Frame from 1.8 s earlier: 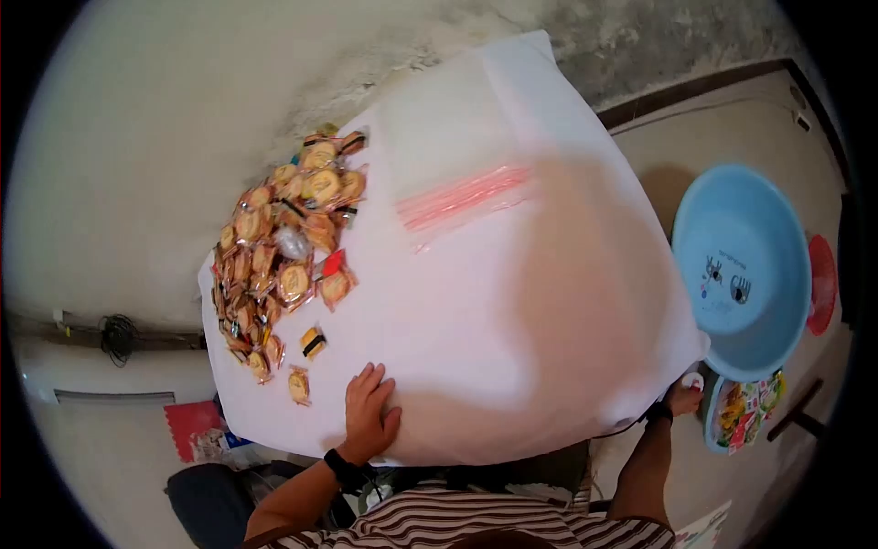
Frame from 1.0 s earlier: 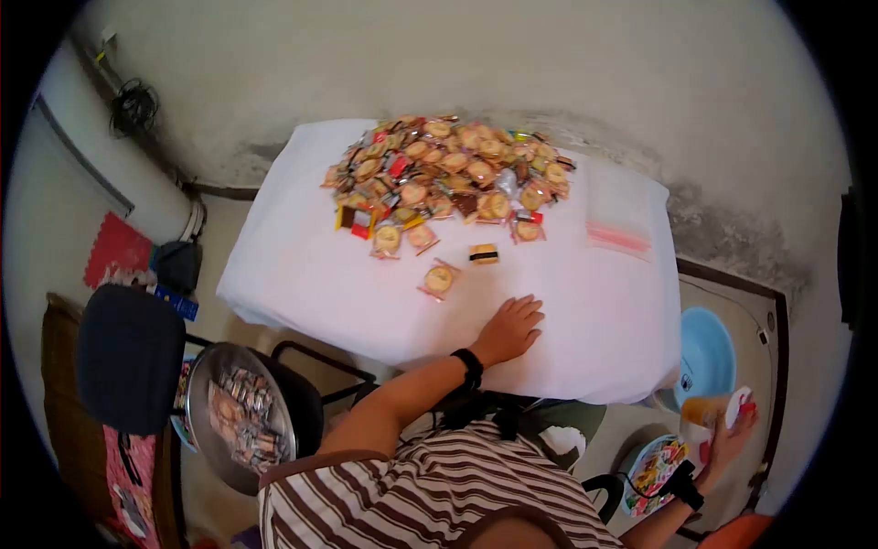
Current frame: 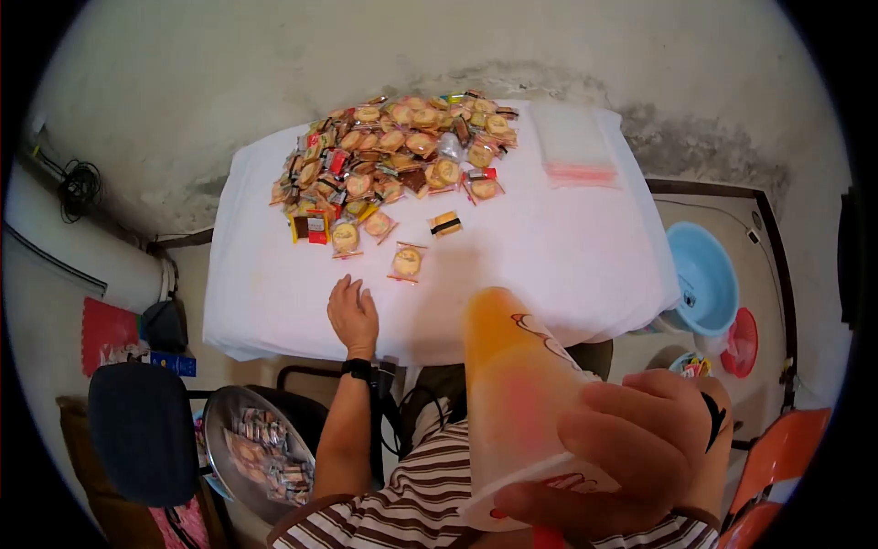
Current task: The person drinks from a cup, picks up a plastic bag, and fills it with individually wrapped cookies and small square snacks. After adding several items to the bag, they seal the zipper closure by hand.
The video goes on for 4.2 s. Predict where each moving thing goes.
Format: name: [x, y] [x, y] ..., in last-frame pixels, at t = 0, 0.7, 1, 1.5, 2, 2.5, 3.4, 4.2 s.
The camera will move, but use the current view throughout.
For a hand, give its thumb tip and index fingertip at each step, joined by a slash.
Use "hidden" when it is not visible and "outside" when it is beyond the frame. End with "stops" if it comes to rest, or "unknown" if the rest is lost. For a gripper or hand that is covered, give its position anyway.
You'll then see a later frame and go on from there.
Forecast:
plastic cup of orange drink with red straw: [524, 412] [528, 396] [497, 399] [428, 384] [393, 375] [370, 399] [222, 228] [231, 223]
left hand: [366, 291]/[359, 281] [365, 292]/[358, 280] [366, 292]/[358, 280] [366, 292]/[358, 280] [364, 292]/[355, 279] [402, 394]/[360, 319] [244, 224]/[211, 227] [334, 278]/[314, 263]
right hand: [507, 494]/[483, 499] [518, 485]/[525, 484] [508, 490]/[480, 492] [416, 505]/[402, 490] [398, 450]/[351, 447] [370, 404]/[309, 372] [464, 288]/[463, 243] [561, 222]/[562, 212]

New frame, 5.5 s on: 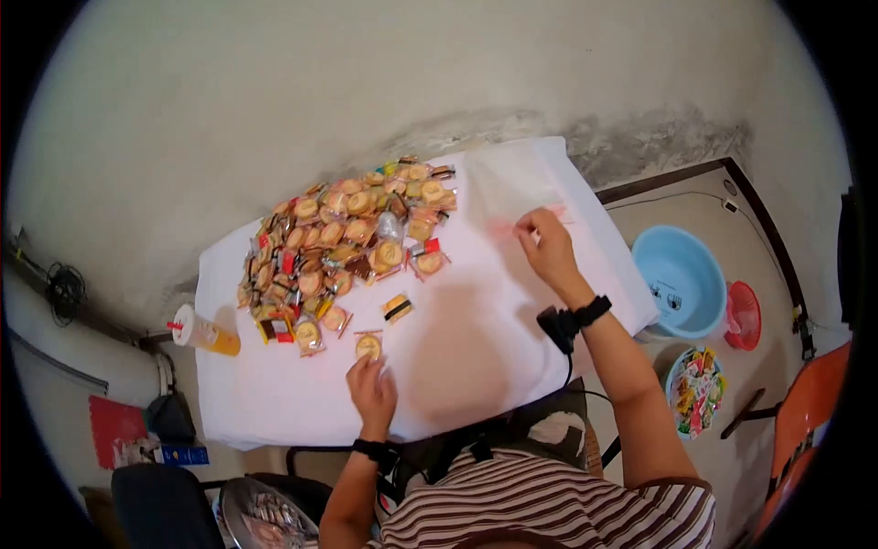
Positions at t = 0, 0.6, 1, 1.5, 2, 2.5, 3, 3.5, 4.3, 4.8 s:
clear zip bag: [528, 206] [461, 319] [459, 322] [459, 322] [459, 322] [463, 321] [506, 311] [475, 307] [474, 322] [493, 325]
wrapped round cookie: [368, 347] [368, 347] [368, 347] [368, 347] [368, 347] [368, 347] [368, 347] [368, 347] [400, 371] [496, 349]
left hand: [385, 371]/[383, 359] [446, 339]/[446, 330] [448, 342]/[447, 332] [451, 343]/[449, 339] [447, 344]/[447, 345] [468, 362]/[469, 356] [507, 337]/[516, 308] [492, 369]/[495, 349] [408, 381]/[392, 363] [496, 357]/[498, 337]
right hand: [519, 230]/[523, 226] [468, 359]/[471, 350] [468, 362]/[473, 354] [465, 356]/[470, 353] [475, 340]/[477, 336] [471, 352]/[471, 348] [527, 351]/[529, 347] [514, 344]/[516, 340] [491, 376]/[496, 375] [499, 380]/[503, 378]

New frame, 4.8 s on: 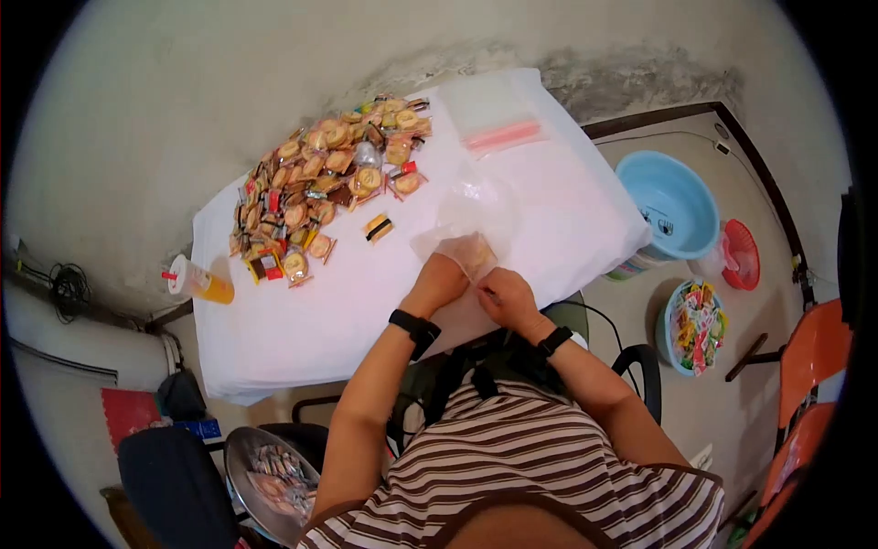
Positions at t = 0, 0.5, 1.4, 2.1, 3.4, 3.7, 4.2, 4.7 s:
clear zip bag: [469, 231] [502, 212] [516, 213] [513, 215] [517, 224] [515, 223] [511, 222] [507, 220]
wrapped round cookie: [476, 258] [520, 229] [551, 221] stops
wrapped round cookie: [406, 183] [406, 183] [406, 183] [413, 182] [519, 209] [524, 198] stops
left hand: [476, 267]/[477, 246] [508, 242]/[516, 225] [497, 244]/[514, 226] [409, 189]/[404, 173] [503, 222]/[499, 211] [508, 239]/[507, 231] [501, 239]/[512, 226] [372, 193]/[362, 169]
right hand: [480, 289]/[484, 284] [492, 284]/[495, 278] [506, 276]/[509, 270] [504, 264]/[509, 261] [494, 283]/[501, 282] [492, 286]/[498, 286] [497, 283]/[502, 282] [499, 281]/[506, 279]

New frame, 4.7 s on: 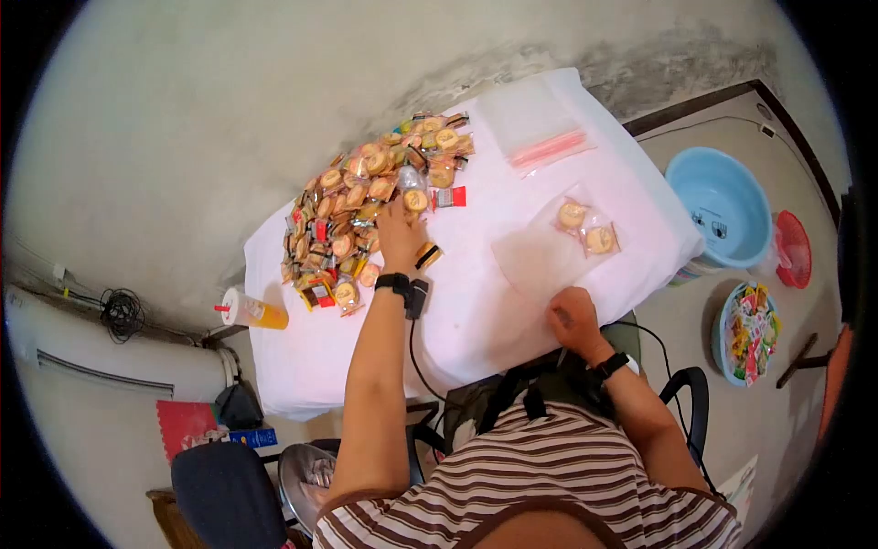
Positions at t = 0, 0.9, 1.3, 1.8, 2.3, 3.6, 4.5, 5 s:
clear zip bag: [556, 244] [557, 252] [561, 257] [565, 255] [563, 252] [563, 257] [571, 263] [575, 261]
wrapped round cookie: [416, 200] [429, 206] [504, 292] [573, 251] [590, 222] stops
wrapped round cookie: hidden hidden [416, 214] [416, 214] [416, 214] [455, 263] [540, 299] [563, 281]
left hand: [418, 219]/[405, 196] [423, 213]/[420, 193] [500, 306]/[502, 274] [569, 265]/[563, 249] [586, 256]/[589, 225] [444, 277]/[447, 268] [521, 292]/[525, 280] [543, 280]/[545, 271]
right hand: [549, 308]/[555, 307] [555, 313]/[561, 312] [550, 315]/[556, 314] [546, 326]/[551, 324] [551, 324]/[556, 320] [554, 320]/[560, 319] [560, 325]/[566, 326] [556, 329]/[563, 329]

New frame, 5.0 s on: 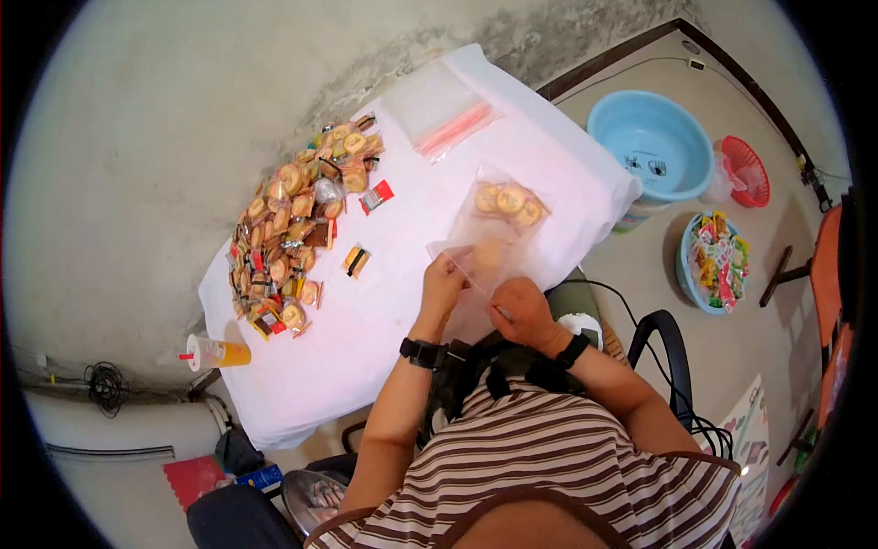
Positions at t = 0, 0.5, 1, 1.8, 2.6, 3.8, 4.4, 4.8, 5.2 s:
clear zip bag: [494, 233] [499, 226] [467, 221] [469, 228] [482, 230] [472, 236] [487, 232] [490, 226] [487, 236]
wrapped round cookie: [488, 255] [494, 227] stops
wrapped round cookie: [292, 317] [292, 317] [292, 317] [298, 327] [465, 272] [465, 222] stops
wrapped round cookie: [310, 292] [310, 292] [310, 292] [310, 292] [310, 292] [308, 293] [364, 285] [474, 254] [472, 272]
left hand: [470, 259]/[471, 249] [491, 222]/[487, 223] [450, 264]/[453, 249] [292, 331]/[293, 322] [450, 283]/[460, 259] [324, 292]/[311, 280] [351, 296]/[355, 282] [463, 251]/[461, 236] [455, 272]/[460, 262]
right hand: [491, 305]/[498, 303] [500, 290]/[503, 285] [479, 270]/[482, 266] [490, 277]/[493, 275] [496, 284]/[502, 283] [489, 288]/[492, 287] [498, 284]/[504, 285] [489, 290]/[495, 289] [490, 293]/[495, 291]

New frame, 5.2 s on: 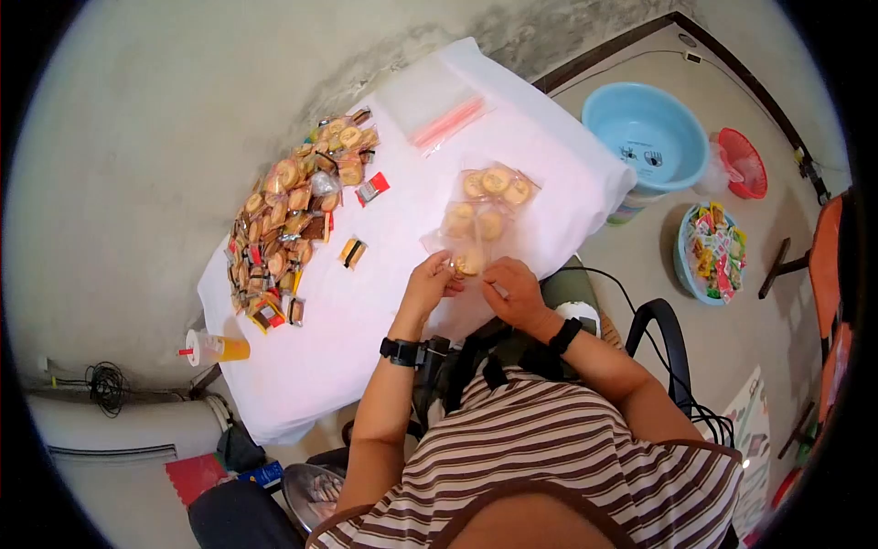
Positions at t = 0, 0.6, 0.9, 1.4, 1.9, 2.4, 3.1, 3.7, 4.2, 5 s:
clear zip bag: [481, 224] [482, 217] [478, 212] [484, 206] [480, 216] [480, 218] [485, 207] [481, 208] [482, 210] [480, 216]
wrapped round cookie: [468, 261] [503, 218] stops
wrapped round cookie: [350, 170] [350, 170] [350, 170] [352, 159] [353, 223] [469, 239] [468, 210] [468, 195] stops
wrapped round cookie: hidden hidden hidden hidden [352, 164] [352, 164] [352, 164] [352, 164] [358, 163] [462, 260]
left hand: [451, 261]/[455, 251] [484, 233]/[480, 217] [449, 259]/[453, 259] [364, 166]/[337, 152] [336, 211]/[331, 199] [481, 248]/[477, 232] [473, 231]/[466, 210] [425, 266]/[437, 252] [359, 168]/[359, 153] [446, 256]/[446, 258]
right hand: [485, 281]/[490, 278] [488, 284]/[492, 280] [491, 274]/[494, 272] [493, 265]/[495, 259] [494, 264]/[496, 260] [486, 282]/[491, 278] [484, 281]/[490, 278] [495, 271]/[499, 267] [502, 267]/[506, 266] [485, 282]/[490, 280]

